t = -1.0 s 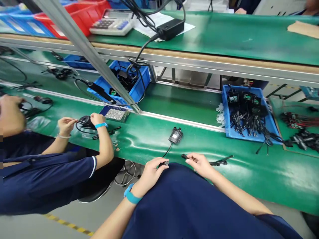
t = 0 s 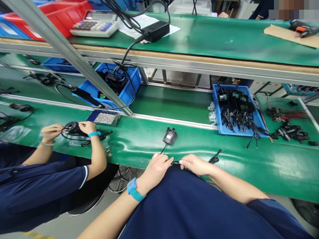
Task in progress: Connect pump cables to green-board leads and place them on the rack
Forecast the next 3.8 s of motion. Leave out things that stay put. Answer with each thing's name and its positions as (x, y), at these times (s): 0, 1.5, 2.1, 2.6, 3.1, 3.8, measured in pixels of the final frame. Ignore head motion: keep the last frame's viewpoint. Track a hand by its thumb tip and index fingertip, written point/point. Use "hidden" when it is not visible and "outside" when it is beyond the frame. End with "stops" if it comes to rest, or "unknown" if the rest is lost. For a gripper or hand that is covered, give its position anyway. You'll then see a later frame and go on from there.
green-board module with lead: (199, 164) hidden hidden (166, 165) (165, 164) (170, 162)
left hand: (171, 163)/(174, 159) (170, 162)/(168, 165) unknown

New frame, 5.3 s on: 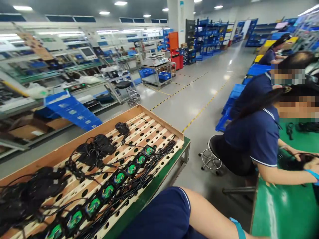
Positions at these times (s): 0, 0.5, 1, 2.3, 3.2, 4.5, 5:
black pump with cable: hidden hidden hidden (118, 127) (123, 124) (126, 128) (126, 128)
green-board module with lead: hidden (207, 207) (150, 133) (145, 139) (145, 139) (145, 139) (150, 135)

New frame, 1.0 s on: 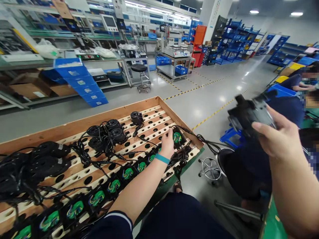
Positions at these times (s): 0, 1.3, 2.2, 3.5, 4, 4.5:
black pump with cable: hidden (137, 117) (144, 116) (147, 122) stops
green-board module with lead: (177, 137) (166, 140) (166, 140) (166, 140) (171, 137) (175, 145)
left hand: (170, 127)/(173, 132) (127, 135)/(124, 129) (132, 139)/(128, 138) unknown

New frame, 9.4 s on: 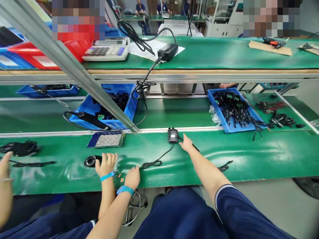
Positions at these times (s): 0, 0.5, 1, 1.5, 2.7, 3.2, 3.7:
green-board module with lead: (196, 149) (200, 161) (203, 171) (203, 167) hidden hidden (221, 173)
left hand: (104, 157)/(117, 153) (156, 169)/(158, 164) (180, 165)/(182, 163) (182, 165)/(183, 163) unknown
right hand: (181, 142)/(184, 134) (188, 152)/(186, 152) (190, 166)/(186, 164) (189, 166)/(186, 163) unknown

